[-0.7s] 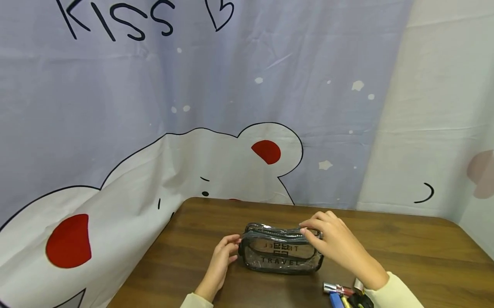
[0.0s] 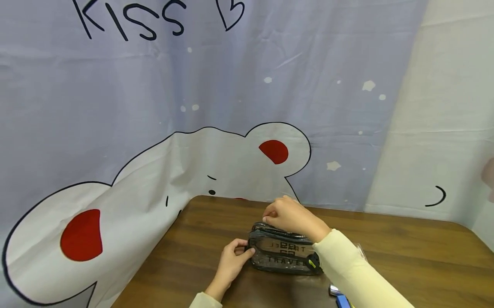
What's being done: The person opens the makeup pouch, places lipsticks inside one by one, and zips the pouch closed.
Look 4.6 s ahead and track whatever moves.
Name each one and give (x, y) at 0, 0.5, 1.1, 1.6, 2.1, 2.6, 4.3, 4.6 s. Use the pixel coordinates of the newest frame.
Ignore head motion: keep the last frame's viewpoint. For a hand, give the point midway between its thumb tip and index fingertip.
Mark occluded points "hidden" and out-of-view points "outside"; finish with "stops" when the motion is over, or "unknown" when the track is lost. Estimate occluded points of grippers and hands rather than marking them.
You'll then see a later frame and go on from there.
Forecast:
clear black travel makeup pouch: (287, 250) (290, 250) (290, 249) (291, 249) (293, 250) (293, 251) (300, 258) (299, 258)
right hand: (263, 219) (248, 226) (247, 231) (248, 239) (249, 238) (252, 234) unknown

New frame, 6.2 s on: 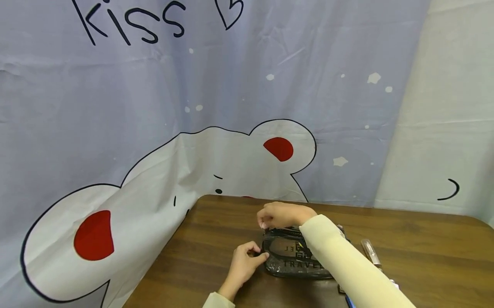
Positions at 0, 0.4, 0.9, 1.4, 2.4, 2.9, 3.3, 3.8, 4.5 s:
right hand: (263, 226) (268, 223) (272, 224) (280, 227) (292, 228) (300, 226) (312, 225) (321, 226) (333, 225)

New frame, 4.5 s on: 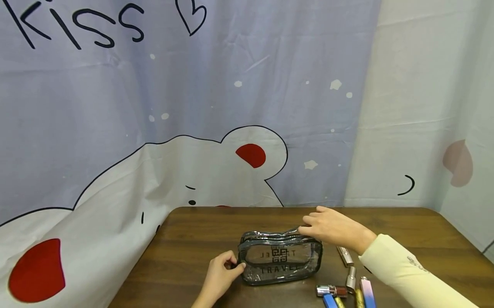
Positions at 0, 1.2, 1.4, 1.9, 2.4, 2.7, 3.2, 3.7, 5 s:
right hand: (306, 229) (324, 233) (326, 234) (331, 236) (330, 242) (327, 244) (325, 246) (329, 247) (333, 253)

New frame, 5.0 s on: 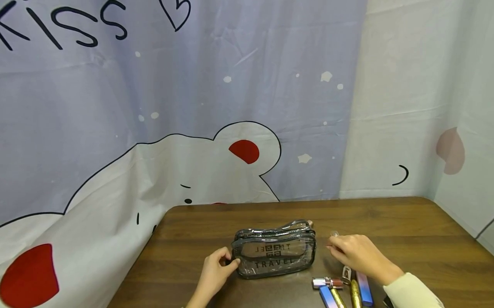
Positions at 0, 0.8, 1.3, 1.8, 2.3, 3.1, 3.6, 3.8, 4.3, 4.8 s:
left hand: (235, 259) (233, 256) (234, 255) (234, 255) (234, 257) (229, 230) (235, 230) stops
right hand: (328, 247) (332, 252) (331, 260) (322, 231) (316, 219) (309, 218) (306, 222) (305, 223) (311, 228) (315, 230)

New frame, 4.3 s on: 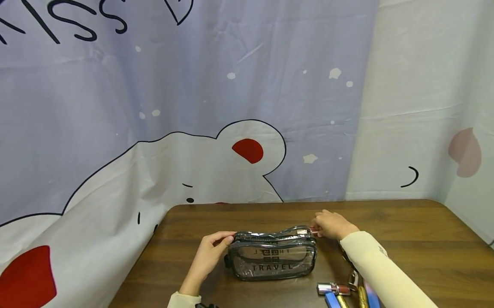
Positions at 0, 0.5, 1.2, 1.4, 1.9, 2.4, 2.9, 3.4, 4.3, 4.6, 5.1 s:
rose-gold lipstick with red end: (310, 232) (310, 231) (314, 229) (316, 227) (322, 223) (324, 215) (309, 217) (293, 223) (287, 234) (287, 236) (261, 269)
right hand: (315, 232) (318, 235) (319, 228) (320, 225) (328, 220) (330, 210) (315, 210) (300, 217) (287, 229) stops

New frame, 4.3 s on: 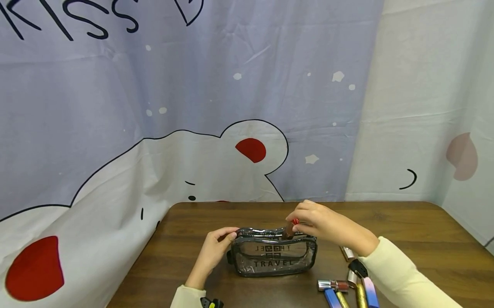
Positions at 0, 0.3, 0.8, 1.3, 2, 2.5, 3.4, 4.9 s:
rose-gold lipstick with red end: (290, 229) (290, 231) (265, 262) stops
right hand: (290, 225) (288, 227) (291, 228) (295, 229) (312, 224) (333, 228) (344, 245) (345, 254)

